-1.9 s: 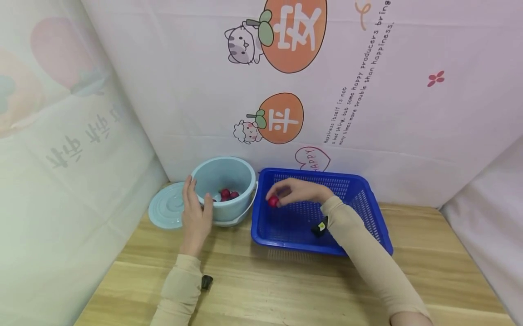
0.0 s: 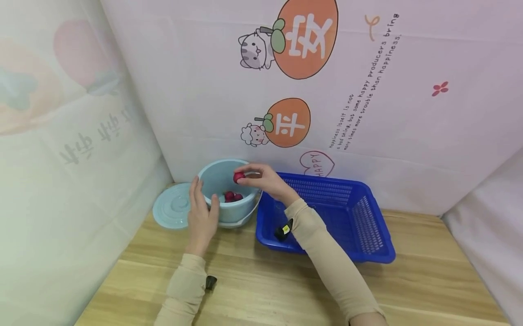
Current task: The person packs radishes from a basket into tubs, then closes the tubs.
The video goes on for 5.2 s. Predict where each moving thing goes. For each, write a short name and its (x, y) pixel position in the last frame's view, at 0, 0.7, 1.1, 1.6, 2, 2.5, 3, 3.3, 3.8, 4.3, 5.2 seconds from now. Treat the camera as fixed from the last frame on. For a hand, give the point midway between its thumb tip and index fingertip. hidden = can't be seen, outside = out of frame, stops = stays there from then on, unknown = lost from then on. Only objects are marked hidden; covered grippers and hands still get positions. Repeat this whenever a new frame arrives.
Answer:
light blue round tub lid: (177, 206) (177, 206) (177, 206) (177, 206) (177, 206) (177, 206) (177, 206) (177, 206) (177, 206) (180, 201) (171, 230)
left hand: (213, 187) (212, 186) (213, 187) (212, 187) (212, 186) (213, 187) (214, 187) (199, 186) (165, 197) (171, 195) (155, 220)
right hand: (242, 178) (237, 190) (237, 189) (235, 186) (236, 177) (293, 175) (351, 193) (358, 213) (357, 224) (355, 230) (343, 231)

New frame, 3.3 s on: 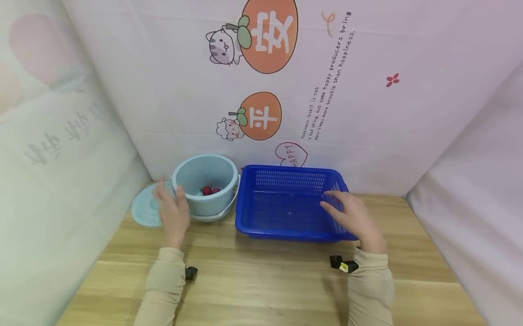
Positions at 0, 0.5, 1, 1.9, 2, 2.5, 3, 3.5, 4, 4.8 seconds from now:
light blue round tub lid: (154, 205) (154, 205) (156, 198) (148, 225) (150, 229) (141, 242) (209, 239) (228, 216) (210, 179) (199, 172)
left hand: (176, 181) (144, 195) (150, 193) (133, 218) (134, 221) (126, 231) (194, 217) (211, 197) (206, 167) (195, 158)
right hand: (328, 198) (327, 208) (325, 213) (314, 215) (310, 215) (270, 209) (243, 211) (258, 192) (233, 162) (220, 161)

